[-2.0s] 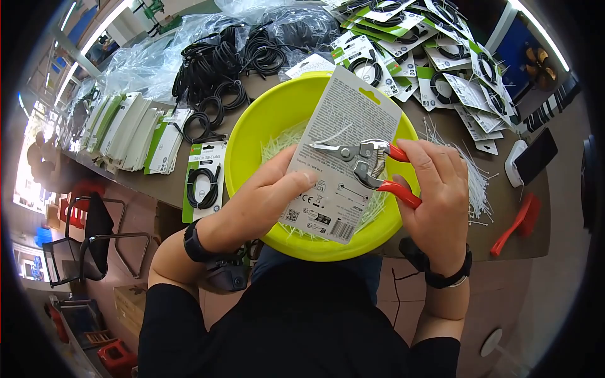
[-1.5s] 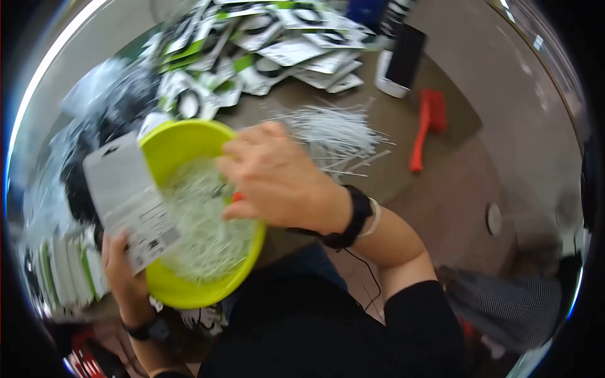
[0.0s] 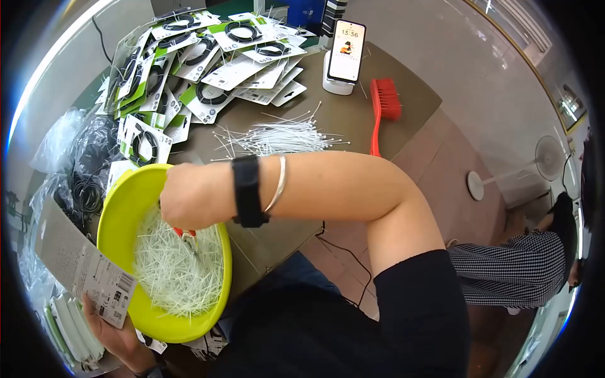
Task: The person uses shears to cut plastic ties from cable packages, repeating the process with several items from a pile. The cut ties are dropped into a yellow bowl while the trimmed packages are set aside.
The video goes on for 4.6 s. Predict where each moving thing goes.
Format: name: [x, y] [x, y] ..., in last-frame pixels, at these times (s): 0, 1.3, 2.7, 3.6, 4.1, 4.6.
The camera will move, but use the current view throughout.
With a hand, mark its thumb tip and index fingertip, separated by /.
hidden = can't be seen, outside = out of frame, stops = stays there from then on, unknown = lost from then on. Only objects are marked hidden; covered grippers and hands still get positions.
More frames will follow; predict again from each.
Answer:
red-handled shears: [187, 236] [155, 193] [152, 264] [129, 268] [134, 226] [209, 115]
USB-C cable package: [85, 265] [94, 253] [79, 260] [101, 242] [65, 306] [124, 318]
left hand: [86, 299]/[90, 275] [107, 287]/[98, 257] [91, 280]/[81, 267] [105, 284]/[102, 263] [74, 317]/[63, 304] [100, 335]/[88, 327]
right hand: [192, 216]/[190, 212] [176, 253]/[167, 217] [186, 263]/[151, 240] [149, 277]/[127, 265] [151, 260]/[128, 234] [202, 149]/[195, 127]

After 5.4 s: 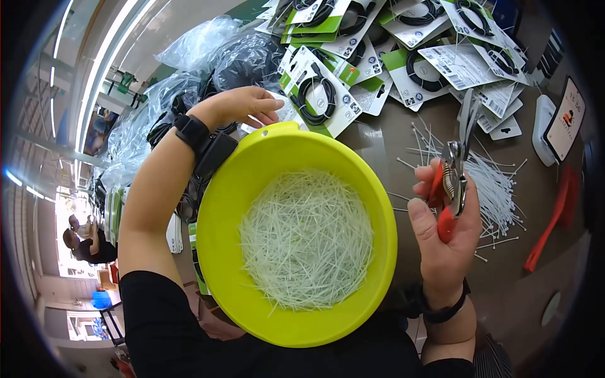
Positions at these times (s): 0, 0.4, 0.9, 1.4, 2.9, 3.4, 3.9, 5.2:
red-handled shears: [454, 170] [439, 179] [425, 191] [417, 189] [335, 359] [275, 319] [305, 303] [254, 334]
USB-C cable package: [320, 94] [331, 90] [321, 86] [337, 102] [160, 272] [191, 283] [198, 278] [205, 275]
left hand: [282, 106]/[278, 106] [306, 93]/[307, 88] [295, 70]/[281, 46] [315, 115]/[305, 74] [140, 276]/[205, 264] [159, 286]/[229, 291] [165, 281]/[238, 289] [177, 294]/[229, 277]
right hand: [410, 206]/[436, 163] [396, 224]/[427, 171] [395, 234]/[425, 176] [392, 223]/[424, 175] [327, 355]/[343, 353] [327, 342]/[293, 327] [338, 332]/[310, 310] [306, 348]/[259, 343]

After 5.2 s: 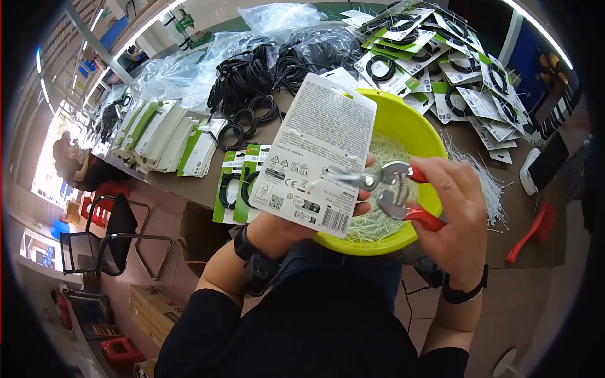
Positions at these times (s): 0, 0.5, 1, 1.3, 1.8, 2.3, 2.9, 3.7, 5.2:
red-handled shears: [386, 186] [383, 189] [402, 180] [396, 186] [392, 187] [354, 193] [432, 147] [468, 160] [442, 161]
USB-C cable package: [315, 156] [307, 142] [340, 138] [315, 127] [322, 130] [342, 126] [200, 156] [272, 183] [272, 183]
USB-C cable package: [340, 78] [340, 78] [340, 78] [340, 78] [340, 78] [340, 78] [340, 78] [340, 78] [331, 59]
left hand: [305, 149]/[360, 149] [288, 151]/[331, 140] [304, 140]/[313, 120] [294, 134]/[301, 111] [304, 141]/[305, 116] [301, 161]/[292, 135] [197, 192]/[172, 164] [229, 114]/[224, 99] [314, 54]/[325, 60]
right hand: [420, 204]/[421, 162] [406, 212]/[406, 179] [422, 207]/[434, 165] [422, 209]/[425, 173] [418, 204]/[416, 173] [379, 212]/[399, 178] [448, 175]/[459, 143] [461, 161]/[473, 141] [447, 171]/[463, 145]

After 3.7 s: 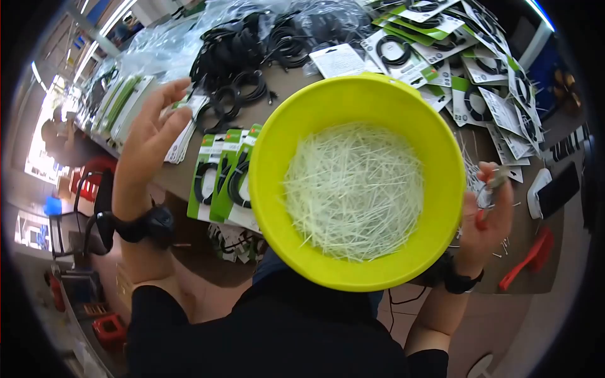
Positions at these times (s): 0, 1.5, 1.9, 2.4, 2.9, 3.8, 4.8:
red-handled shears: [490, 191] [462, 194] [470, 182] [440, 223] [419, 213] [406, 229] [392, 197]
USB-C cable package: [337, 62] [321, 35] outside [305, 152] [311, 159] [327, 166] [357, 180]
left hand: [184, 109]/[184, 85] [307, 26]/[321, 35] [221, 29]/[243, 6] [262, 185]/[292, 150] [271, 183]/[299, 153] [290, 176]/[319, 158] [326, 211]/[356, 179]
right hand: [481, 190]/[500, 168] [463, 202]/[491, 177] [466, 200]/[498, 175] [439, 252]/[484, 210] [441, 247]/[459, 201] [443, 244]/[457, 210] [431, 222]/[442, 180]

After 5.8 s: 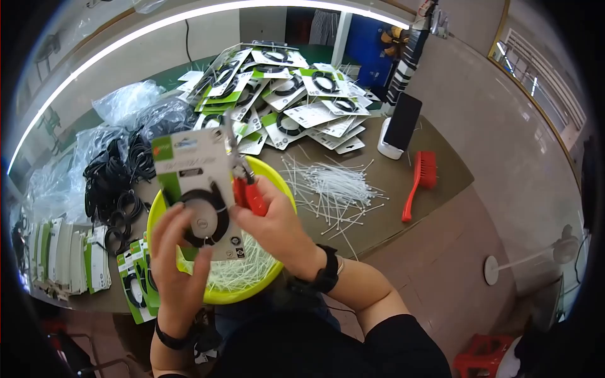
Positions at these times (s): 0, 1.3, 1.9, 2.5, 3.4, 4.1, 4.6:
red-handled shears: [242, 175] [232, 224] [220, 237] [310, 157] [296, 171] [297, 166] [243, 225]
USB-C cable package: [200, 198] [167, 207] [96, 219] [142, 267] stops
USB-C cable package: [211, 123] [211, 123] [211, 123] [211, 123] [212, 132] [100, 189] [152, 250]
left hand: [204, 250]/[183, 205] [154, 224]/[156, 204] [87, 234]/[90, 221] [118, 182]/[112, 164] [203, 132]/[201, 142] [90, 191]/[123, 179] [137, 238]/[187, 222]
right hand: [232, 208]/[235, 185] [254, 242]/[238, 213] [245, 243]/[224, 222] [290, 168]/[300, 145] [290, 180]/[296, 152] [287, 177]/[295, 151] [264, 231]/[252, 197]

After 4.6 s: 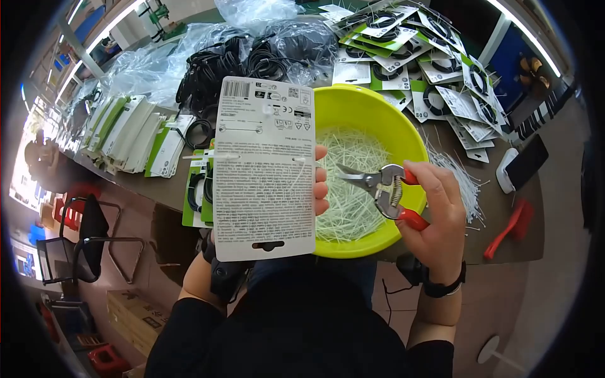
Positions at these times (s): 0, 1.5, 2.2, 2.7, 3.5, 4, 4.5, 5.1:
red-handled shears: [386, 187] [452, 153] [469, 163] [464, 165] [518, 177] [532, 173] [527, 164] [529, 163]
USB-C cable package: [265, 168] [383, 182] [392, 177] [390, 180] [402, 174] [444, 163] [452, 164] [448, 168]
gray power bank: hidden [332, 66] [308, 63] [281, 87] [255, 87] [280, 87] [168, 52] [169, 90]
left hand: [251, 147]/[321, 153] [312, 80]/[290, 70] [308, 63]/[295, 64] [268, 98]/[275, 79] [289, 146]/[295, 125] [274, 99]/[270, 80] [174, 59]/[159, 55] [175, 28]/[171, 21]
right hand: [402, 204]/[415, 165] [420, 160]/[433, 150] [429, 159]/[441, 159] [424, 164]/[435, 162] [468, 166]/[476, 159] [498, 166]/[498, 155] [494, 146]/[502, 148] [495, 156]/[494, 147]

